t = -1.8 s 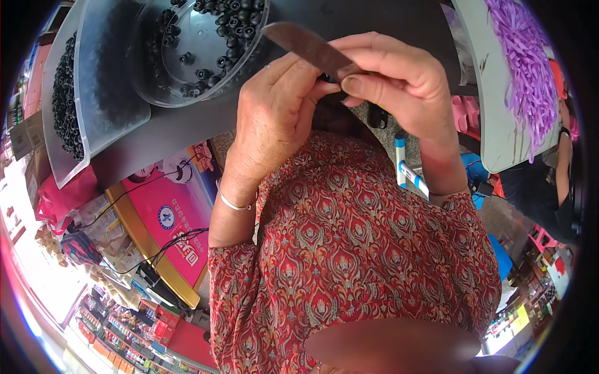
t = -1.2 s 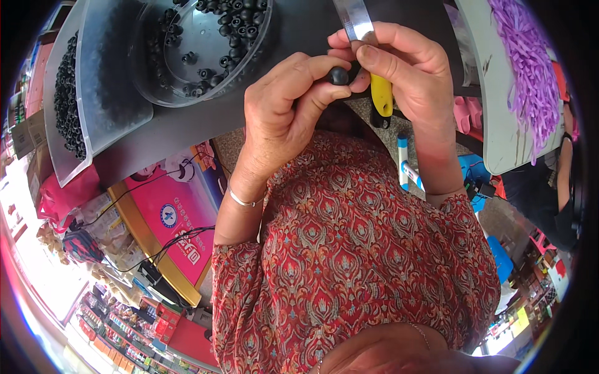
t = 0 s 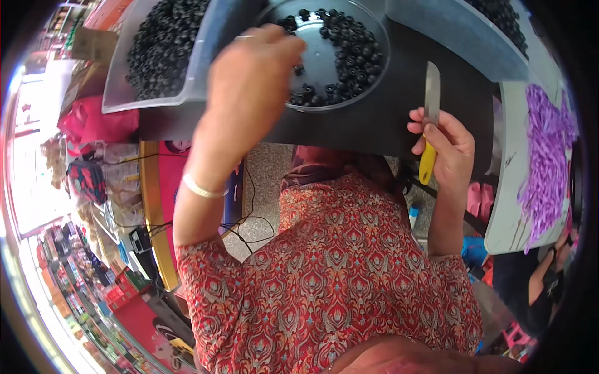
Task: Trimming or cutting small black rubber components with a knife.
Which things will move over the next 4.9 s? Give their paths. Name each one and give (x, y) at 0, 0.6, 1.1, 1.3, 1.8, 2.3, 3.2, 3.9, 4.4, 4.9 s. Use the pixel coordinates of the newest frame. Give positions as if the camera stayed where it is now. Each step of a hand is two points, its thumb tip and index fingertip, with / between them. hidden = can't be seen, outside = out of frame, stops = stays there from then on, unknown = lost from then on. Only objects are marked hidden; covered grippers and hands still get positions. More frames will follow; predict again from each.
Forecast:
yellow-handled knife: (431, 123) (434, 130) (424, 102) (426, 105) (420, 103) (423, 106) (428, 114) (425, 116) (423, 110) (411, 99)
small black rubber component: hidden hidden (389, 91) (396, 104) (402, 117) (404, 121) hidden hidden hidden hidden
small black rubber component: hidden hidden hidden hidden hidden hidden hidden hidden (384, 93) (392, 106)
left hand: (283, 56)/(291, 52) (345, 59)/(358, 41) (386, 105)/(395, 78) (394, 117)/(404, 94) (399, 127)/(407, 110) (400, 127)/(409, 109) (169, 37)/(165, 22) (295, 50)/(285, 47) (373, 99)/(384, 74) (381, 109)/(393, 91)
right hand: (430, 126)/(423, 110) (431, 130)/(425, 114) (423, 115)/(419, 89) (425, 119)/(421, 92) (422, 118)/(415, 99) (423, 120)/(417, 100) (430, 114)/(421, 95) (425, 116)/(418, 96) (419, 121)/(419, 94) (407, 117)/(411, 95)

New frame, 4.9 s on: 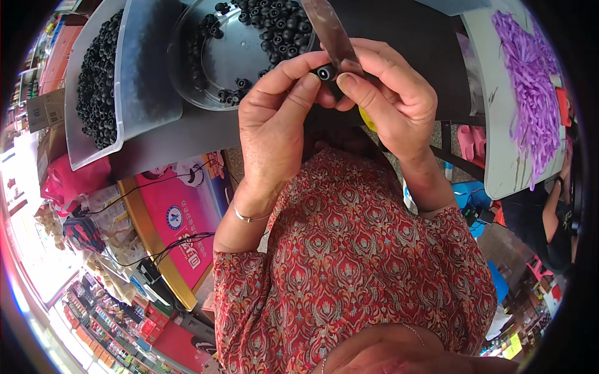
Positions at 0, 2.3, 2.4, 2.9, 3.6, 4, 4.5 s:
yellow-handled knife: (343, 58) (357, 78) (360, 81) (357, 77) (398, 64) (391, 63) (389, 64)
small black rubber component: (326, 73) (342, 99) (341, 98) (337, 99) (287, 125) hidden hidden
left hand: (313, 81)/(322, 56) (340, 112)/(344, 84) (340, 109)/(343, 81) (331, 109)/(343, 84) (283, 138)/(295, 104) (86, 105)/(75, 89) (229, 79)/(236, 74)
right hand: (347, 80)/(341, 53) (360, 92)/(350, 73) (362, 95)/(349, 77) (358, 93)/(345, 76) (401, 56)/(384, 36) (394, 55)/(380, 38) (391, 56)/(375, 38)

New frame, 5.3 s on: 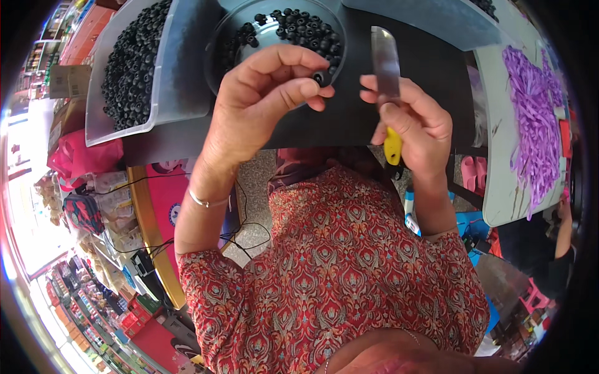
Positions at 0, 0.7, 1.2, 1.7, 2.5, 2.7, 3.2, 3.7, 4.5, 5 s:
yellow-handled knife: (389, 97) (373, 92) (363, 105) (380, 108) (395, 96) (401, 93) (396, 95) (393, 99) (382, 91) (376, 87)
small black rubber component: (320, 79) (341, 93) (348, 109) (363, 120) (327, 103) (233, 82) hidden hidden hidden hidden
left hand: (315, 88)/(323, 69) (347, 107)/(348, 79) (353, 121)/(355, 100) (361, 128)/(365, 110) (323, 113)/(328, 89) (234, 89)/(223, 66) (161, 61)/(152, 43) (245, 38)/(248, 37) (339, 97)/(346, 72) (355, 98)/(353, 77)
right hand: (389, 101)/(380, 78) (375, 107)/(369, 76) (372, 118)/(364, 92) (383, 119)/(371, 98) (392, 100)/(380, 78) (403, 94)/(390, 73) (397, 93)/(386, 75) (394, 96)/(382, 79) (383, 103)/(375, 76) (378, 97)/(368, 69)

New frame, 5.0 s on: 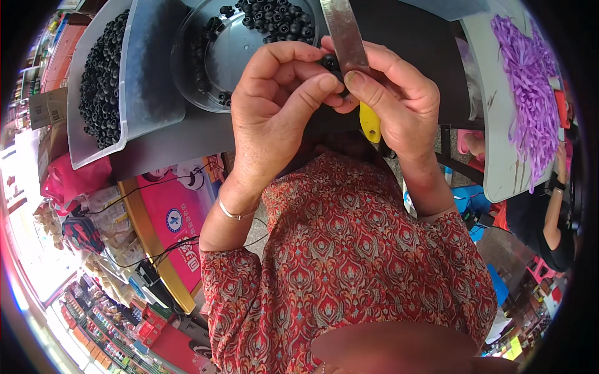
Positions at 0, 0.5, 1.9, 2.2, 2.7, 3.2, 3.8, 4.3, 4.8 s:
yellow-handled knife: (354, 65) (379, 68) (391, 80) (382, 85) (380, 90) (374, 92) (374, 94) (372, 97) (391, 87)
small black rubber component: (329, 64) (339, 66) (348, 94) (353, 101) (349, 98) (357, 111) (357, 111) (356, 113) (362, 124)
left hand: (330, 81)/(325, 58) (342, 80)/(334, 54) (354, 109)/(348, 83) (355, 117)/(350, 89) (346, 109)/(349, 82) (354, 118)/(356, 91) (355, 118)/(360, 96) (351, 119)/(355, 101) (365, 139)/(369, 113)
right hand: (357, 77)/(343, 47) (377, 78)/(366, 46) (390, 93)/(384, 65) (385, 99)/(377, 74) (385, 103)/(373, 79) (376, 107)/(365, 88) (377, 108)/(366, 90) (374, 111)/(365, 94) (391, 92)/(378, 70)

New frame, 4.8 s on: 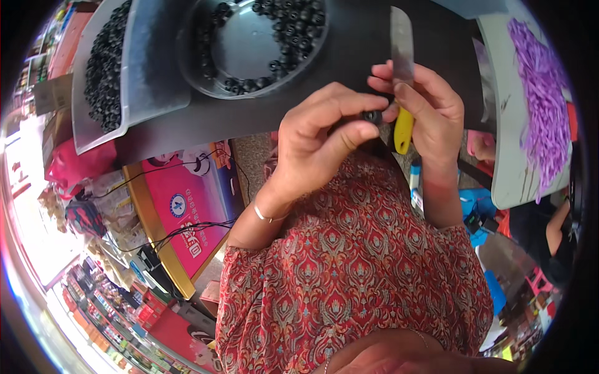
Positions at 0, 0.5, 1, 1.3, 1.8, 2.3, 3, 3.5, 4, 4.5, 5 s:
yellow-handled knife: (403, 80) (403, 78) (404, 80) (400, 78) (402, 81) (372, 93) (390, 101) (350, 88) (350, 90) (336, 92) (329, 91)
small black rubber component: hidden hidden hidden hidden (260, 1) (296, 69) (347, 97) (321, 84) (321, 87) (318, 98) (316, 108)
left hand: (373, 133)/(379, 106) (100, 79)/(89, 66) (221, 25)/(221, 15) (260, 4)/(250, 2) (258, 4)/outside (301, 80)/(298, 38) (342, 107)/(350, 82) (316, 98)/(323, 71) (321, 100)/(316, 64) (318, 108)/(321, 81) (313, 113)/(316, 93)
right hand: (403, 86)/(390, 62) (402, 77)/(392, 57) (402, 80)/(394, 58) (398, 76)/(390, 56) (399, 79)/(392, 58) (371, 105)/(361, 74) (388, 114)/(384, 79) (353, 105)/(344, 73) (354, 106)/(343, 81) (343, 108)/(330, 82) (335, 106)/(318, 89)

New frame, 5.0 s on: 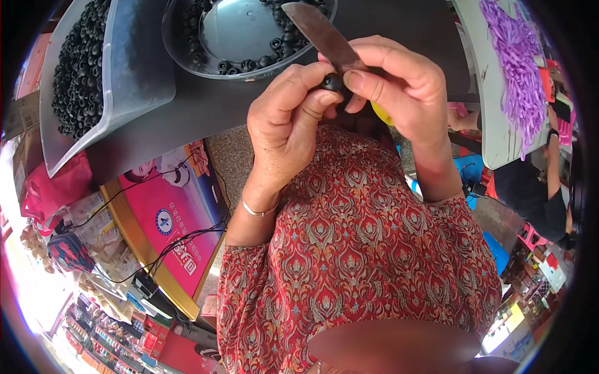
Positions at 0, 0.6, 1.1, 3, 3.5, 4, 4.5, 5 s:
yellow-handled knife: (348, 64) (339, 65) (332, 75) (364, 114) (373, 101) (375, 37) (338, 29) (336, 34)
small black rubber component: (331, 83) (324, 84) (317, 85) hidden hidden hidden hidden hidden
small black rubber component: hidden hidden hidden hidden hidden (293, 28) (312, 45) (305, 45)
left hand: (328, 89)/(330, 68) (321, 94)/(322, 70) (319, 93)/(323, 73) (283, 4)/outside (241, 22)/(245, 8) (290, 37)/(296, 10) (311, 59)/(308, 22) (304, 58)/(299, 23)
right hand: (355, 79)/(337, 62) (344, 77)/(327, 64) (341, 84)/(327, 66) (371, 126)/(355, 113) (375, 116)/(359, 102) (377, 58)/(364, 38) (342, 53)/(332, 27) (341, 55)/(335, 26)

